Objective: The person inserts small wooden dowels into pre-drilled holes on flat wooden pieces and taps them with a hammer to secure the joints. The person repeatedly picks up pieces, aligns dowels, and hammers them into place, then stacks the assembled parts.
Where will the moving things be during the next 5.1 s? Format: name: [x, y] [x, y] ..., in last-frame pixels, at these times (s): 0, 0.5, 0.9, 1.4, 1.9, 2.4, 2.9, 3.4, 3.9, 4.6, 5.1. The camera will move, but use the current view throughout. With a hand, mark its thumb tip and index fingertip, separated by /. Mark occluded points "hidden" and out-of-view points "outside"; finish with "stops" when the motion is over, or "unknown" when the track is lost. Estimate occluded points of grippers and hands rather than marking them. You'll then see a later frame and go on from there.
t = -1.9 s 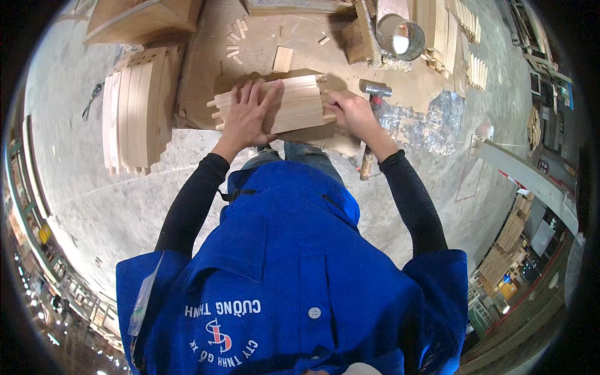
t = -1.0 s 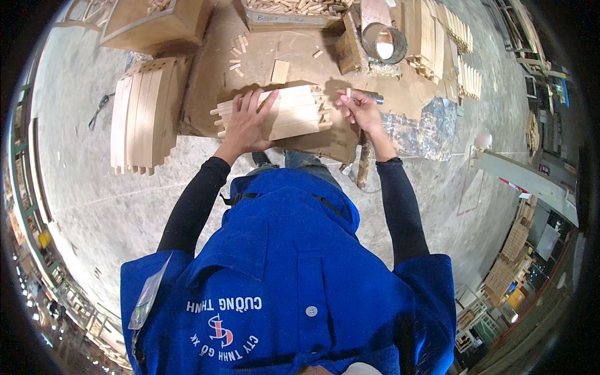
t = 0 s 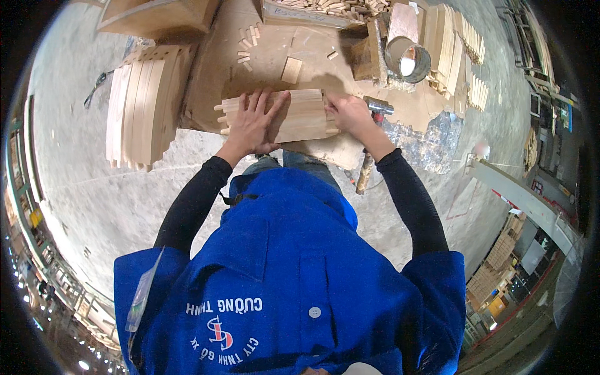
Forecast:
hammer with red and wooden handle: [373, 133] [373, 133] [373, 133] [373, 133] [373, 133] [373, 133] [373, 133] [373, 133] [374, 130] [430, 210] [416, 199]
small wooden dowel: hidden [364, 93] [352, 117] [353, 117] [332, 94] [328, 94] hidden hidden hidden hidden hidden
left hand: [275, 147]/[285, 93] [275, 142]/[287, 90] [277, 142]/[287, 91] [276, 142]/[287, 91] [275, 143]/[287, 92] [275, 147]/[285, 94] [277, 147]/[285, 92] [277, 144]/[286, 92] [271, 144]/[290, 98] [286, 143]/[298, 96] [284, 142]/[299, 98]
right hand: [326, 108]/[328, 103] [364, 100]/[362, 87] [362, 115]/[366, 102] [357, 123]/[360, 119] [334, 94]/[335, 91] [328, 95]/[333, 92] [332, 90]/[333, 90] [329, 91]/[331, 92] [366, 133]/[383, 132] [433, 213]/[410, 201] [412, 191]/[389, 186]

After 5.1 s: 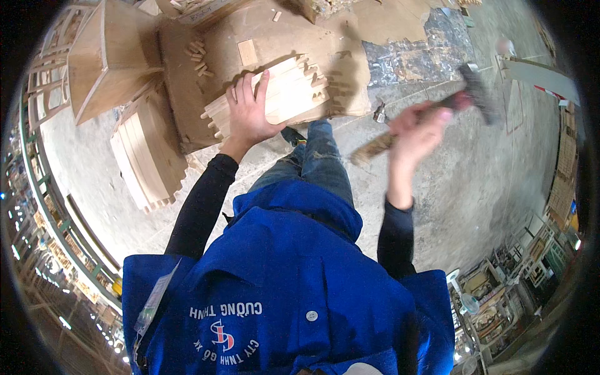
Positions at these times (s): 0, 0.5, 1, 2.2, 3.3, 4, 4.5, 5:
bundle of wooden rails with dowels: [267, 98] [267, 97] [264, 98] [261, 100] [263, 109] [261, 108] [259, 108] [258, 119]
hammer with red and wooden handle: [441, 111] [371, 104] [329, 109] [411, 66] [418, 82] [343, 92] [354, 107] [367, 78]
left hand: [284, 119]/[268, 71] [286, 118]/[269, 70] [284, 121]/[268, 74] [284, 121]/[264, 73] [281, 134]/[272, 82] [282, 130]/[271, 80] [280, 126]/[270, 77] [269, 150]/[243, 84]
right hand: [434, 105]/[407, 111] [369, 104]/[360, 107] [330, 113]/[336, 115] [411, 73]/[384, 93] [422, 92]/[395, 96] [350, 89]/[346, 111] [350, 96]/[351, 100] [375, 64]/[383, 50]

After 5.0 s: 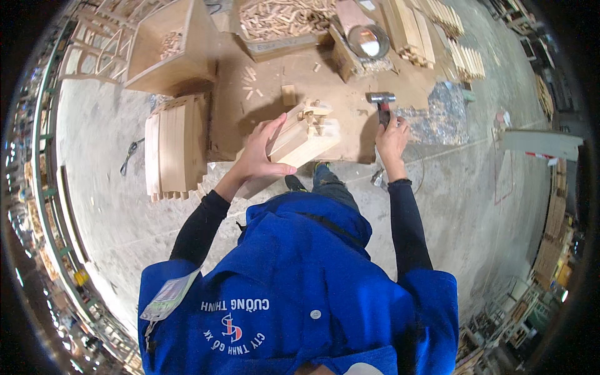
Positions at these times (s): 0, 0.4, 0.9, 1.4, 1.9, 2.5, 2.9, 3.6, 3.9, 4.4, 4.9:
bundle of wooden rails with dowels: [289, 145] [253, 161] [244, 148] [260, 137] [271, 141] [282, 150] [286, 145] [288, 137] [287, 132] [285, 126] [288, 119]
hammer with red and wooden handle: [385, 118] [375, 150] stops
small flat wooden gauge block: [289, 95] [289, 95] [286, 89] [330, 55] [316, 67] [301, 65] [304, 65] [315, 77] [313, 83] [311, 75] [313, 71]
left hand: [292, 172]/[284, 115] [255, 192]/[241, 136] [252, 181]/[226, 129] [264, 180]/[239, 112] [272, 191]/[246, 116] [280, 204]/[257, 113] [278, 204]/[264, 104] [279, 198]/[264, 96] [278, 195]/[264, 89] [278, 186]/[264, 80] unknown
right hand: [384, 125]/[393, 113] [321, 101]/[324, 89] [286, 96]/[293, 93] [338, 67]/[329, 54] [331, 81]/[324, 52] [322, 66]/[320, 54] [325, 64]/[323, 55] [340, 80]/[341, 61] [332, 91]/[331, 72] [339, 78]/[335, 62] [339, 74]/[334, 58]

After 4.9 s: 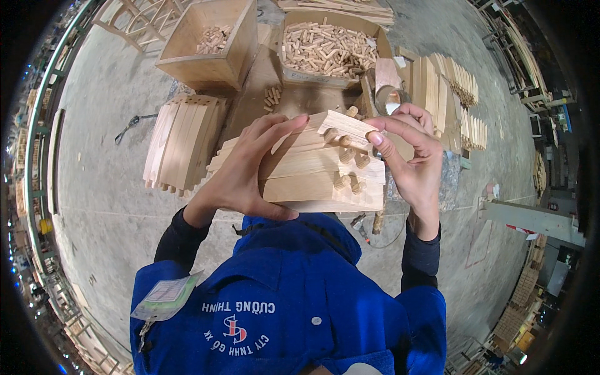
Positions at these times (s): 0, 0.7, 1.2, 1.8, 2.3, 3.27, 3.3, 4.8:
bundle of wooden rails with dowels: [313, 163] [318, 155] [318, 150] [315, 147] [279, 162] [281, 164] [282, 163] [303, 172]
hammer with red and wooden handle: [379, 219] [379, 219] [379, 219] [379, 219] [379, 219] [393, 158] [393, 160] [376, 183]
small flat wooden gauge block: [349, 129] [376, 132] [377, 147] [382, 135] [340, 145] stops
right hand: [368, 138]/[369, 123] [389, 143]/[393, 125] [395, 152]/[400, 133] [406, 138]/[409, 125] [347, 151]/[349, 149] [380, 174]/[388, 177] [380, 176]/[387, 179] [349, 184]/[351, 193]

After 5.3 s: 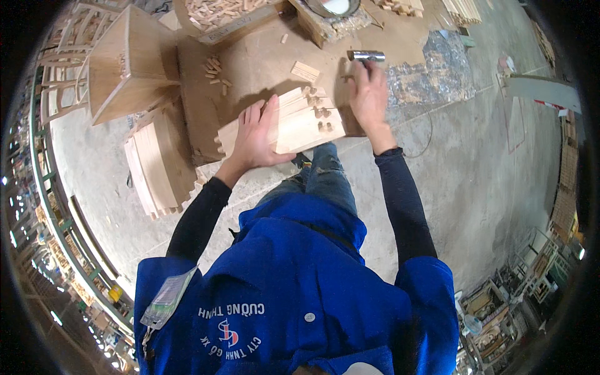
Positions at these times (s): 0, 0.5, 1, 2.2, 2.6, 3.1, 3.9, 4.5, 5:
bundle of wooden rails with dowels: [281, 126] [244, 136] [237, 146] [219, 155] [220, 158] [220, 158] [220, 138] [213, 123] [179, 127]
small flat wooden gauge block: [306, 71] hidden hidden [190, 70] [161, 57] [170, 100] [187, 91] [167, 118] [289, 82]
left hand: [290, 155]/[273, 97] [256, 187]/[207, 110] [246, 201]/[191, 119] [231, 228]/[171, 117] [231, 225]/[166, 113] [232, 229]/[169, 108] [230, 217]/[176, 92] [226, 199]/[173, 79] [175, 161]/[182, 103]
right hand: [352, 79]/[361, 63] [308, 83]/[320, 67] [298, 77]/[305, 66] [233, 53]/[217, 32] [221, 46]/[208, 19] [222, 83]/[213, 43] [249, 69]/[240, 34] [242, 95]/[223, 52] [301, 80]/[302, 77]

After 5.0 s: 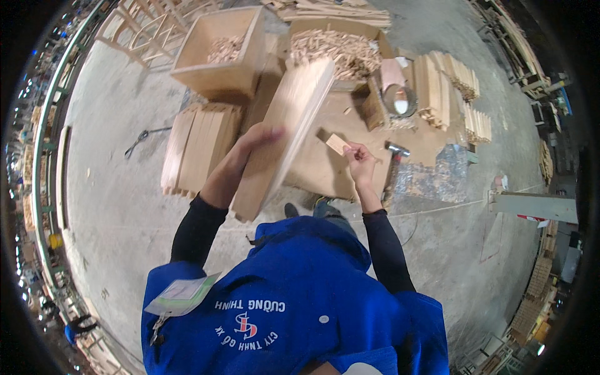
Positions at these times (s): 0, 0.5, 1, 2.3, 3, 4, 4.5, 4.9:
bundle of wooden rails with dowels: [284, 131] [348, 160] [455, 187] [460, 99] stops
small flat wooden gauge block: [337, 144] [334, 153] [329, 163] [329, 163] [329, 163] [329, 163] [329, 163] hidden
bundle of wooden rails with empty drilled holes: [219, 145] [219, 145] [219, 145] [219, 145] [219, 145] [212, 146] [227, 146] [282, 168]
left hand: [280, 151]/[285, 116] [345, 136]/[345, 139] [450, 167]/[447, 169] [433, 103]/[421, 93] [441, 108]/[433, 100] [224, 144]/[192, 133] [239, 159]/[210, 130] [294, 182]/[279, 149]
right hand: [345, 147]/[346, 145] [360, 176]/[358, 152] [443, 199]/[425, 185] [457, 102]/[444, 105] [454, 99]/[444, 100] [428, 201]/[425, 198] [350, 173]/[352, 165] [308, 118]/[306, 114]

